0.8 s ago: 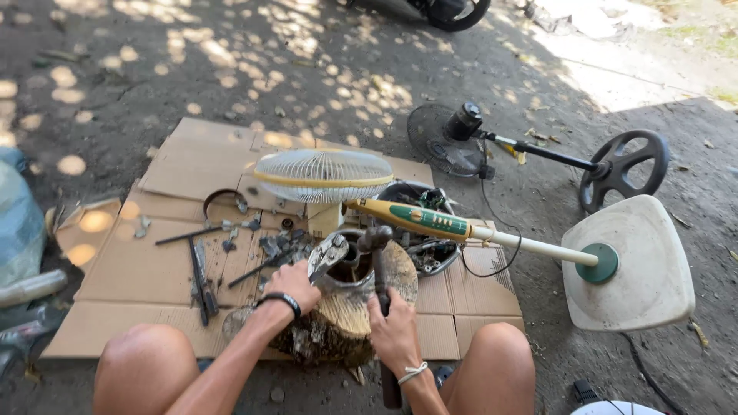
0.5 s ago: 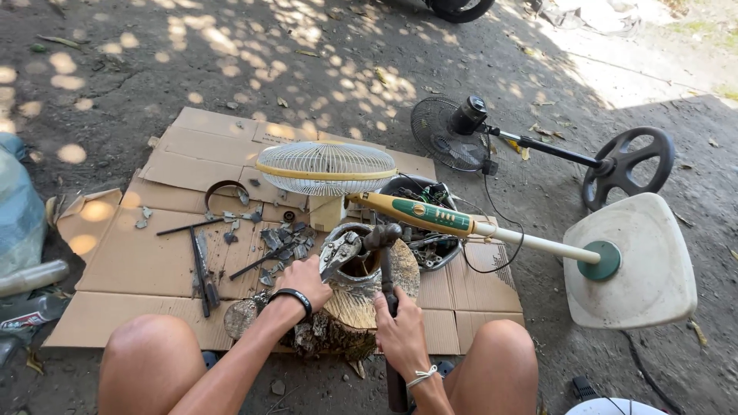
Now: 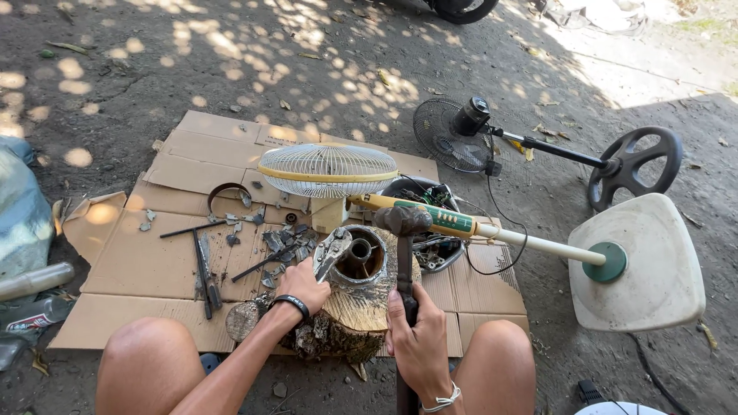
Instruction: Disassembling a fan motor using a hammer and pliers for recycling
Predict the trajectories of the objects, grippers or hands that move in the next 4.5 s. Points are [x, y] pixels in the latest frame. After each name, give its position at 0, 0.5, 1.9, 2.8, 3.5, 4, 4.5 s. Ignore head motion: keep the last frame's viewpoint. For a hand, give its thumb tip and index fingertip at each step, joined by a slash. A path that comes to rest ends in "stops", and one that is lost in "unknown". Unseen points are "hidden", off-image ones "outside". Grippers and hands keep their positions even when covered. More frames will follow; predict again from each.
dark-handled hammer: [405, 288] [408, 292] [385, 280] [384, 299] [426, 250] [377, 296] [395, 291]
silver locking pliers: [329, 255] [330, 254] [334, 255] [337, 261] [346, 258] [337, 261] [342, 254]
left hand: [316, 285]/[315, 280] [316, 285]/[317, 280] [317, 287]/[317, 281] [319, 290]/[320, 282] [326, 289]/[325, 283] [333, 293]/[328, 279] [327, 287]/[323, 275]
right hand: [386, 295]/[384, 300] [393, 294]/[388, 299] [372, 283]/[373, 290] [371, 296]/[374, 306] [398, 267]/[397, 272] [369, 305]/[373, 317] [384, 292]/[384, 298]

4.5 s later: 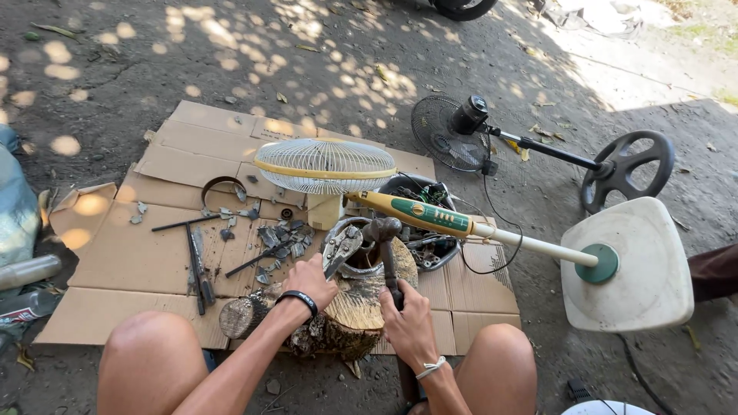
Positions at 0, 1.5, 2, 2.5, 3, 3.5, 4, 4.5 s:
dark-handled hammer: [393, 290] [408, 306] [412, 303] [414, 303] [409, 296] [374, 267] [388, 307] [388, 292]
silver locking pliers: [340, 251] [344, 261] [342, 254] [324, 246] [327, 247] [332, 249] [333, 262] [332, 255]
left hand: [324, 284]/[320, 272] [326, 292]/[326, 289] [320, 287]/[325, 283] [311, 280]/[314, 274] [313, 284]/[313, 276] [314, 284]/[315, 278] [314, 290]/[312, 282] [322, 286]/[319, 277]
right hand: [381, 291]/[381, 297] [398, 298]/[396, 307] [401, 296]/[399, 303] [403, 296]/[402, 302] [397, 289]/[395, 298] [364, 267]/[365, 275] [377, 302]/[380, 314] [379, 282]/[376, 299]

